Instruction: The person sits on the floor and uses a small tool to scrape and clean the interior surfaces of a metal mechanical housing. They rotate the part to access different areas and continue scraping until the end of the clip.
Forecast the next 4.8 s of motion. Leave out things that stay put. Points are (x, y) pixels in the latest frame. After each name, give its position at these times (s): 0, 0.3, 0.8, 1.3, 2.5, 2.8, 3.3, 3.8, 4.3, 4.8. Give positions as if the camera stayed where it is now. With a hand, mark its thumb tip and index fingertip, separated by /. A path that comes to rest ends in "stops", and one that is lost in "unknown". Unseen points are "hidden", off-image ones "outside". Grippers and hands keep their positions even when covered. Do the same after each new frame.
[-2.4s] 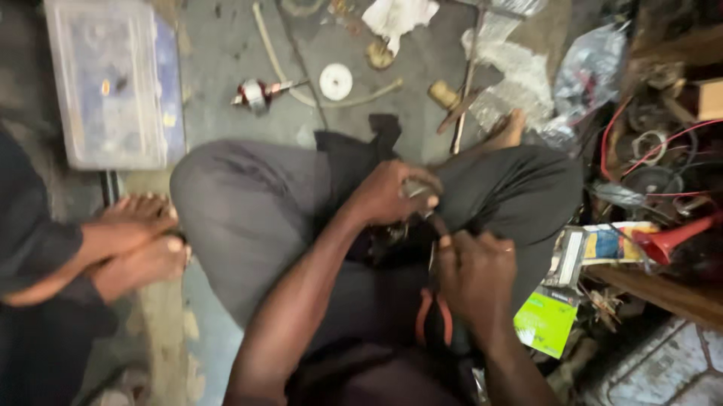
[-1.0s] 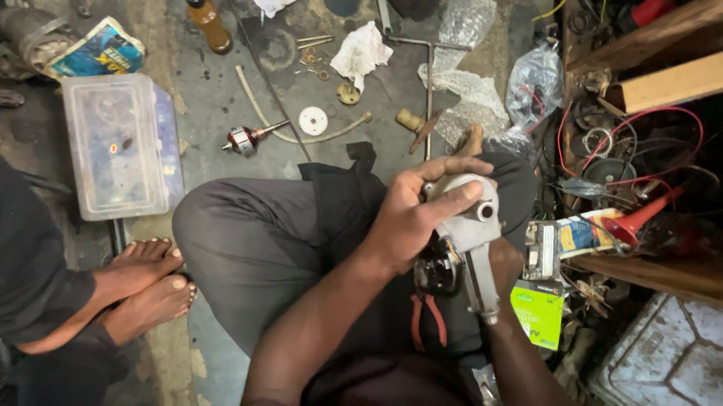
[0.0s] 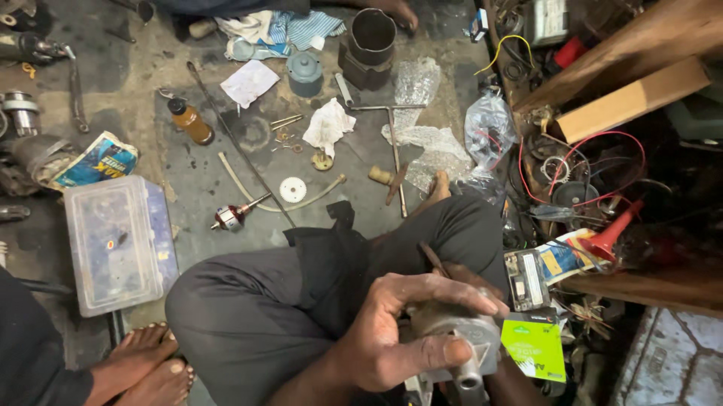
silver metal gear housing: (450, 347) (411, 312) (277, 245) (279, 207) (286, 194) (261, 205) (292, 208) (296, 212) (297, 211) (312, 209)
round gear with steel shaft: (322, 160) (322, 160) (322, 160) (322, 160) (320, 140) (388, 148) (343, 199) (349, 203) (351, 206) (344, 203)
left hand: (464, 353)/(482, 314) (410, 305)/(429, 267) (247, 227)/(249, 205) (281, 173)/(272, 162) (298, 207)/(276, 160) (229, 222)/(246, 167) (271, 220)/(291, 188) (283, 228)/(296, 195) (290, 230)/(296, 181) (309, 230)/(308, 178)
right hand: (437, 288)/(445, 287) (442, 278)/(448, 275) (386, 215)/(378, 207) (368, 195)/(363, 190) (328, 131)/(330, 124) (394, 129)/(382, 136) (328, 215)/(315, 187) (337, 218)/(334, 186) (340, 211)/(335, 181) (340, 198)/(337, 188)

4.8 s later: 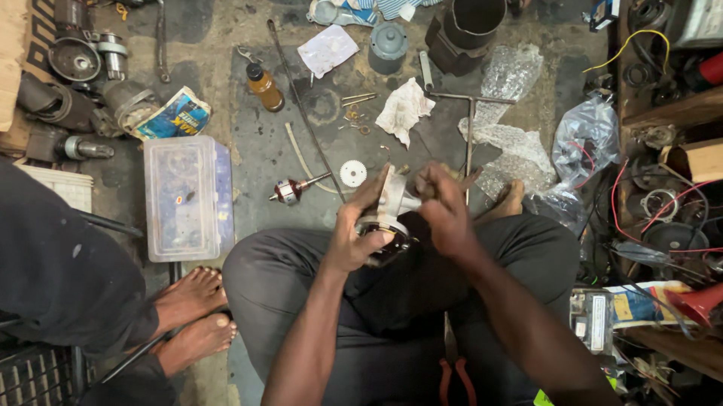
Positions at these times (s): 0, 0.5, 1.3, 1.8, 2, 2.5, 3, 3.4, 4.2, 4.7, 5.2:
silver metal gear housing: (387, 211) (372, 204) (372, 195) (392, 202) (385, 199) (384, 200) (386, 198) (383, 201) stops
round gear with steel shaft: (419, 205) (405, 195) (414, 186) (428, 193) (418, 188) (425, 191) (429, 191) (416, 190) (400, 184) (405, 185) (408, 187)
left hand: (383, 235)/(387, 174) (362, 222)/(363, 162) (383, 226)/(359, 150) (401, 236)/(375, 158) (395, 231)/(364, 155) (388, 230)/(356, 149) (388, 231)/(357, 149) (378, 227)/(359, 149) (359, 217)/(364, 150) (361, 217)/(369, 154) (365, 215)/(372, 155)
right hand: (419, 203)/(418, 191) (407, 210)/(404, 168) (430, 210)/(429, 155) (441, 167)/(416, 164) (431, 212)/(431, 156) (436, 170)/(435, 171) (438, 191)/(447, 180) (428, 188)/(450, 147) (435, 184)/(444, 162) (426, 185)/(443, 155) (415, 212)/(427, 165)

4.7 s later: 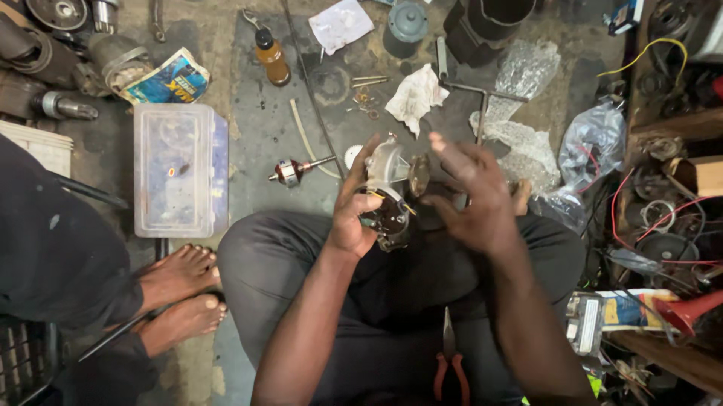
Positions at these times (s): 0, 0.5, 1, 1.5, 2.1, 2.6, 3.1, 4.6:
silver metal gear housing: (386, 188) (387, 190) (392, 189) (403, 192) (357, 175) (399, 187) (401, 191) (424, 204)
round gear with steel shaft: (418, 175) (420, 177) (424, 175) (445, 183) (497, 169) (413, 177) (408, 179) (413, 168)
left hand: (370, 204)/(380, 139) (374, 202)/(382, 140) (376, 199)/(386, 140) (394, 204)/(397, 153) (349, 175)/(346, 145) (400, 197)/(373, 138) (409, 197)/(378, 143) (413, 215)/(402, 192)
right hand: (438, 176)/(459, 147) (425, 203)/(445, 156) (429, 203)/(450, 152) (433, 198)/(443, 166) (480, 179)/(506, 144) (416, 198)/(429, 160) (412, 202)/(409, 168) (431, 204)/(427, 175)

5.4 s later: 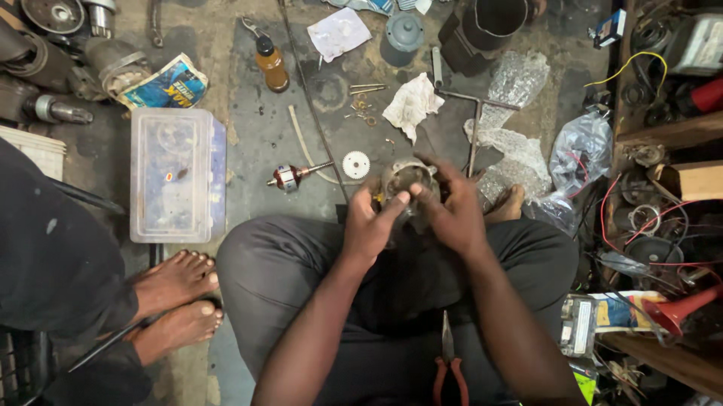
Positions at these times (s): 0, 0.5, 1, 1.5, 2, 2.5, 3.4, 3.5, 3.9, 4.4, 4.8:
round gear with steel shaft: (409, 184) (421, 179) (424, 179) (427, 178) (417, 176) (422, 176) (423, 175) (414, 173) (416, 177) (428, 181) (419, 177)
left hand: (405, 196)/(402, 183) (413, 204)/(409, 178) (412, 212)/(414, 188) (415, 212)/(414, 189) (411, 206)/(413, 185) (412, 209)/(415, 189) (406, 211)/(413, 190) (405, 210)/(411, 191) (406, 211)/(411, 186) (413, 215)/(416, 190) (409, 212)/(411, 186)
right hand: (413, 187)/(418, 156) (414, 185)/(420, 155) (411, 190)/(415, 155) (421, 181)/(421, 152) (431, 188)/(432, 153) (433, 175)/(445, 153) (425, 193)/(416, 184) (413, 191)/(425, 175) (434, 175)/(452, 161) (424, 178)/(439, 153) (437, 187)/(450, 150)

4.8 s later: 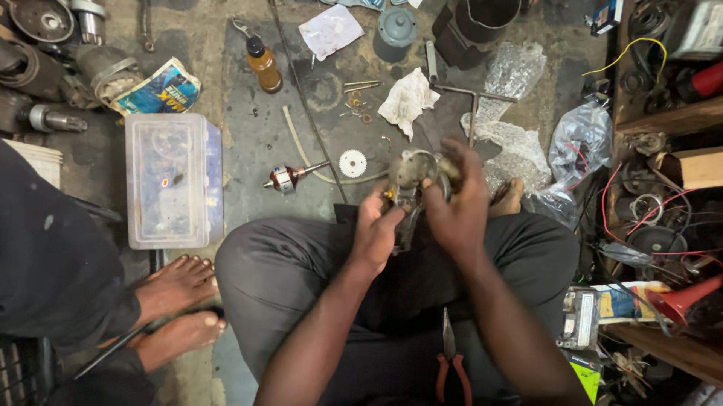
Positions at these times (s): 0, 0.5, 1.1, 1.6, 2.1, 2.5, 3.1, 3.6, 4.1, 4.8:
left hand: (407, 207)/(408, 180) (402, 206)/(408, 182) (411, 206)/(414, 185) (414, 212)/(418, 192) (411, 212)/(416, 192) (407, 205)/(411, 185) (399, 200)/(404, 184) (409, 208)/(416, 192) (407, 209)/(412, 188) (402, 204)/(405, 185)
right hand: (435, 180)/(447, 142) (410, 189)/(416, 182) (427, 179)/(433, 165) (440, 184)/(435, 172) (437, 189)/(436, 179) (422, 181)/(426, 168) (407, 188)/(407, 170) (426, 162)/(433, 140) (426, 179)/(425, 137) (433, 192)/(430, 181)

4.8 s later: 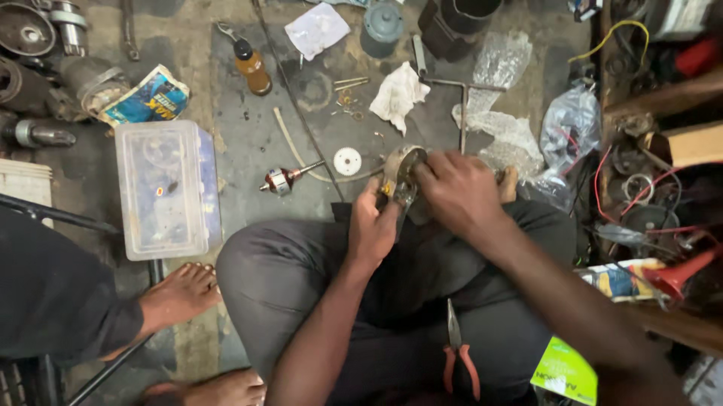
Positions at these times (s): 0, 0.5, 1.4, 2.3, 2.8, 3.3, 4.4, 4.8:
silver metal gear housing: (401, 183) (393, 180) (405, 182) (412, 195) (418, 222) (414, 222) (418, 201) (420, 201)
round gear with steel shaft: (411, 167) hidden hidden (414, 172) hidden hidden (422, 179) (424, 180)
left hand: (398, 199)/(400, 180) (401, 198)/(400, 173) (405, 205)/(399, 178) (405, 207)/(406, 183) (414, 218)/(418, 208) (416, 222)/(420, 205) (408, 215)/(410, 189) (411, 215)/(411, 189)
right hand: (428, 185)/(424, 175) (418, 169)/(420, 168) (431, 186)/(431, 178) (416, 183)/(398, 139) (434, 182)/(370, 178) (423, 200)/(401, 180) (438, 186)/(424, 155) (433, 182)/(419, 140)

